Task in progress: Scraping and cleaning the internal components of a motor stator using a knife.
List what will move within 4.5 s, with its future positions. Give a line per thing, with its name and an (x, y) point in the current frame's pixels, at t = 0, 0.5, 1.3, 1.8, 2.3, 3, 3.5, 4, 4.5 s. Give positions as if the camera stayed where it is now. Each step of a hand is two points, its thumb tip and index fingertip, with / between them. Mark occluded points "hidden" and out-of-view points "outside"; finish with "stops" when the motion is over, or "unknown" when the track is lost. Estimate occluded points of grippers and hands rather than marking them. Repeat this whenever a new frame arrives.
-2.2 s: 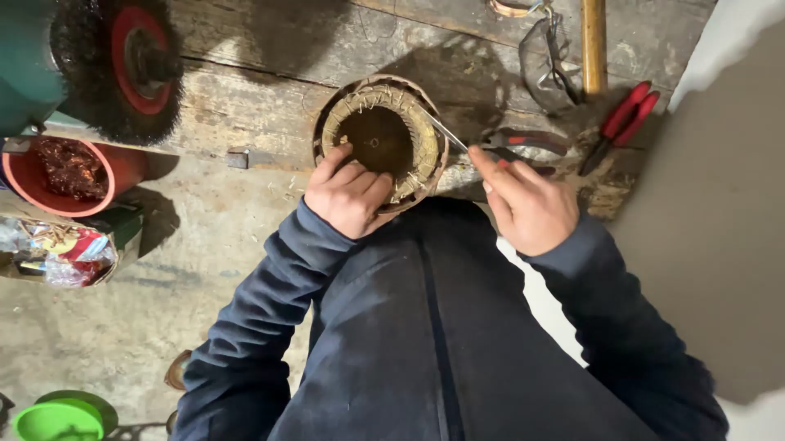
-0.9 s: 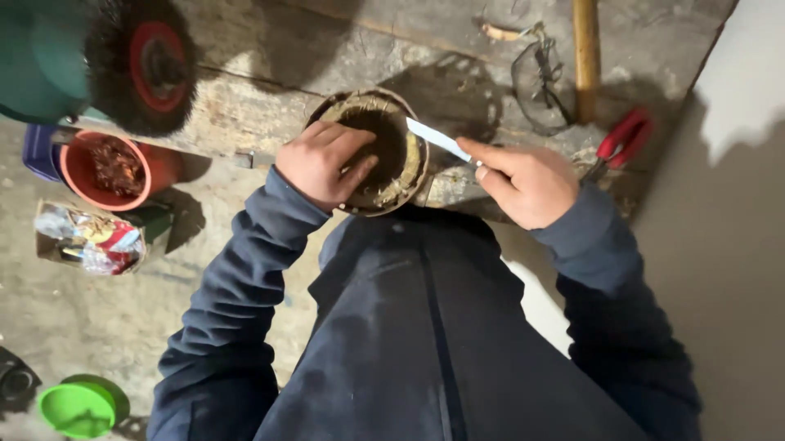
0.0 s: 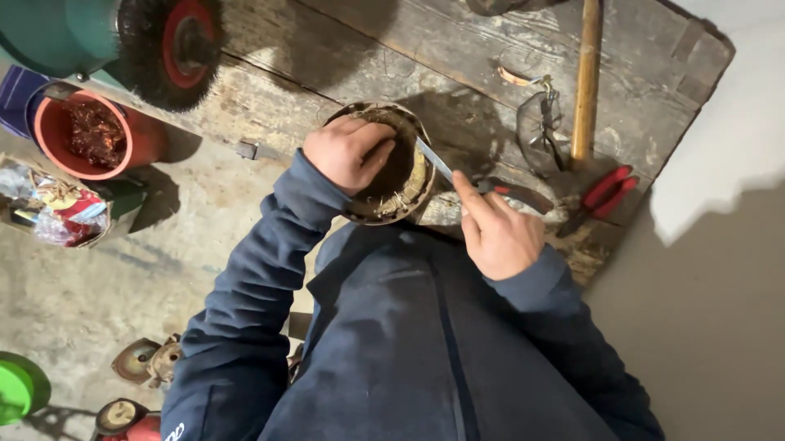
round motor stator in metal housing: (377, 163) (379, 160) (362, 153) (356, 147) (358, 148) (357, 147) (355, 143) (357, 139) (362, 137)
steel knife with dark handle: (450, 175) (450, 178) (439, 175) (432, 171) (437, 171) (433, 170) (433, 168) (436, 180) (430, 176)
left hand: (391, 146)/(388, 135) (392, 144)/(390, 129) (391, 139)/(397, 128) (387, 132)/(388, 118) (389, 131)/(385, 121) (391, 129)/(388, 119) (385, 140)/(382, 127) (383, 134)/(396, 121) (389, 131)/(388, 123)
right hand: (466, 212)/(456, 171) (467, 217)/(456, 178) (452, 210)/(444, 173) (449, 215)/(437, 173) (456, 215)/(442, 174) (452, 215)/(437, 172) (450, 216)/(439, 171) (450, 221)/(443, 179) (445, 227)/(432, 178)

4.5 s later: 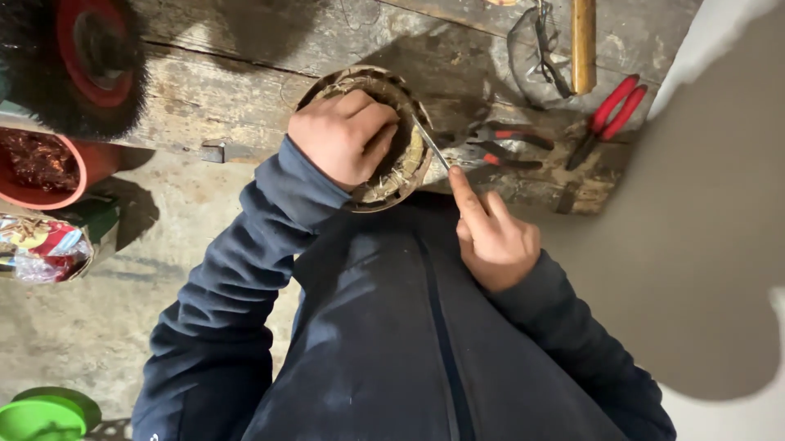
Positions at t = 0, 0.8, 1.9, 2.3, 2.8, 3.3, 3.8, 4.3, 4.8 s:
round motor stator in metal housing: (364, 140) (364, 133) (356, 124) (350, 128) (347, 125) (347, 129) (355, 119) stops
steel knife with dark handle: (446, 168) (445, 160) (458, 162) (454, 168) (458, 179) (437, 177) (431, 167) stops
left hand: (394, 127)/(390, 118) (390, 121)/(387, 112) (388, 117)/(403, 99) (393, 102)/(394, 87) (385, 129)/(396, 112) (367, 147)/(361, 136) (346, 200)/(323, 162) (348, 194)/(324, 160) (347, 201)/(330, 161)
right hand: (470, 219)/(451, 172) (461, 214)/(448, 166) (489, 192)/(468, 164) (483, 196)/(466, 169) (467, 204)/(460, 164) (453, 218)/(445, 175) (438, 218)/(438, 170) (432, 214)/(432, 169) (439, 204)/(440, 163)

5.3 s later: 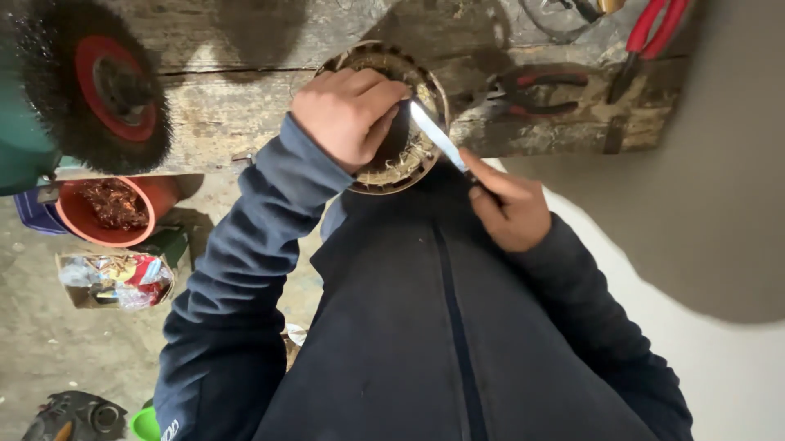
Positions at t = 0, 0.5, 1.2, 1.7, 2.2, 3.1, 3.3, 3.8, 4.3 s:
round motor stator in metal housing: (379, 118) (373, 115) (370, 117) (373, 118) (373, 109) (363, 105) (362, 104) (348, 105) (354, 110)
steel knife with dark handle: (459, 162) (483, 162) (494, 150) (459, 145) (453, 133) (451, 135) (459, 135) (457, 158) (471, 143)
left hand: (391, 108)/(399, 91) (413, 108)/(418, 99) (370, 107)/(371, 99) (418, 93)/(414, 83) (416, 82)/(409, 70) (400, 75)/(400, 61) (398, 73)/(399, 59) (389, 102)/(404, 88) (370, 108)/(370, 105)
right hand: (476, 191)/(466, 152) (507, 192)/(492, 159) (511, 178)/(503, 139) (482, 192)/(467, 146) (467, 181)/(460, 132) (465, 181)/(460, 135) (479, 177)/(469, 133) (488, 186)/(466, 153) (501, 166)/(480, 137)

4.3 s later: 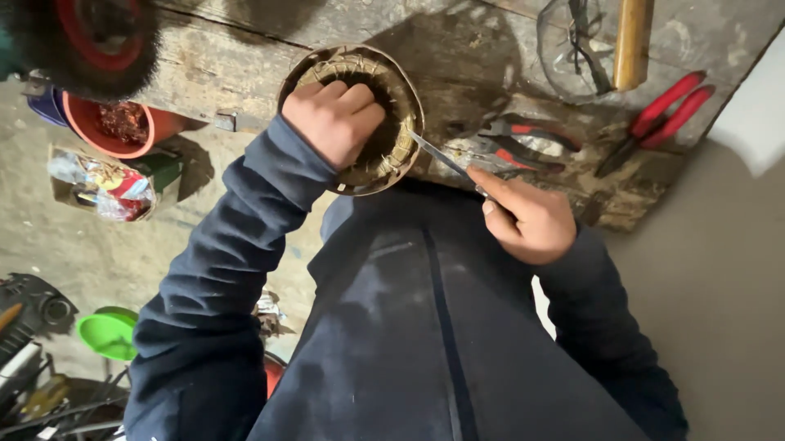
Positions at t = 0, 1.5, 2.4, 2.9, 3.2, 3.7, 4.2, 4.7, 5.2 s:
round motor stator in metal housing: (351, 120) (429, 116) (424, 109) (420, 111) (423, 113) (386, 119) (404, 135) (404, 128) (409, 149)
steel knife with dark handle: (465, 174) (483, 170) (482, 157) (483, 170) (475, 183) (496, 190) (519, 176) (504, 173) (482, 165)
left hand: (368, 121)/(368, 118) (469, 84)/(499, 46) (463, 77)/(494, 38) (456, 80)/(485, 44) (453, 78)/(486, 57) (411, 123)/(424, 114) (369, 190)/(382, 157) (434, 192)/(402, 179) (431, 183)/(440, 116)
right hand: (490, 203)/(474, 170) (469, 228)/(495, 181) (469, 219)/(494, 171) (477, 218)/(496, 173) (477, 226)/(490, 181) (511, 228)/(509, 195) (527, 206)/(531, 173) (512, 209)/(519, 172) (493, 214)/(493, 168)

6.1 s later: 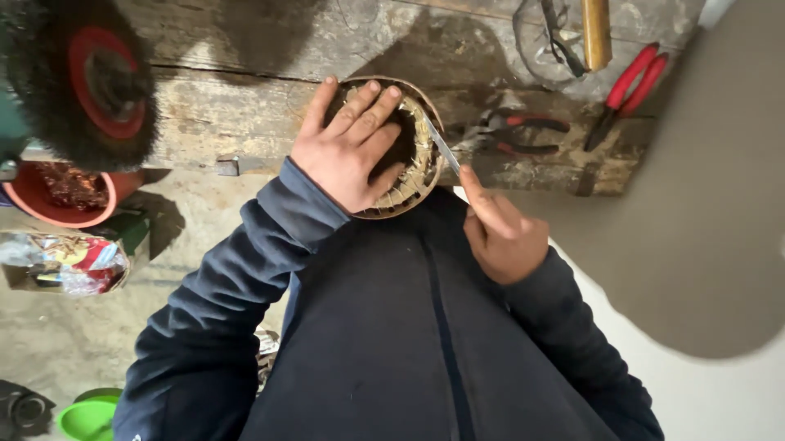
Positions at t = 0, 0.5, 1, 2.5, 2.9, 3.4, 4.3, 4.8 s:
round motor stator in metal housing: (374, 147) (381, 153) (392, 147) (395, 133) (395, 135) (397, 139) (397, 134) (411, 137)
steel knife with dark handle: (455, 167) (463, 168) (480, 184) (461, 167) (467, 172) (486, 182) (467, 178) (463, 175)
left hand: (397, 165)/(395, 126) (383, 135)/(413, 108) (401, 138)/(414, 127) (416, 128)/(435, 101) (414, 128)/(435, 106) (409, 129)/(427, 110) (410, 131)/(428, 119) (432, 151)/(454, 94)
right hand: (476, 209)/(461, 166) (482, 203)/(471, 170) (491, 226)/(492, 185) (468, 215)/(474, 168) (478, 218)/(481, 172) (498, 209)/(485, 173) (469, 226)/(478, 181) (461, 225)/(474, 179)

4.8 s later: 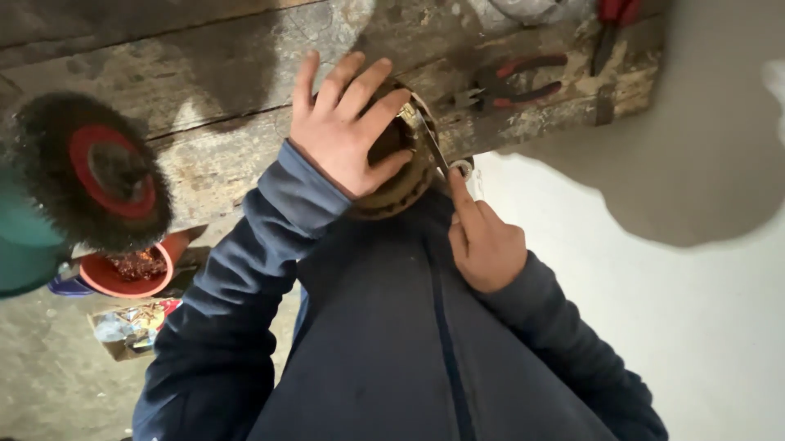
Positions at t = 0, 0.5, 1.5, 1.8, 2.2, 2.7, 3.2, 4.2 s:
steel knife with dark handle: (444, 168) (440, 166) (446, 165) (447, 166) (453, 175) (464, 168) (456, 178) (456, 183)
left hand: (401, 153)/(400, 90) (381, 137)/(398, 80) (373, 138)/(398, 84) (373, 142)/(400, 87) (368, 139)/(397, 91) (378, 139)/(401, 100) (385, 137)/(401, 98) (383, 134)/(398, 95)
right hand: (457, 219)/(455, 170) (453, 215)/(449, 163) (465, 215)/(458, 163) (466, 213)/(461, 164) (475, 218)/(466, 173) (488, 220)/(477, 171) (477, 224)/(467, 171) (480, 228)/(471, 180)

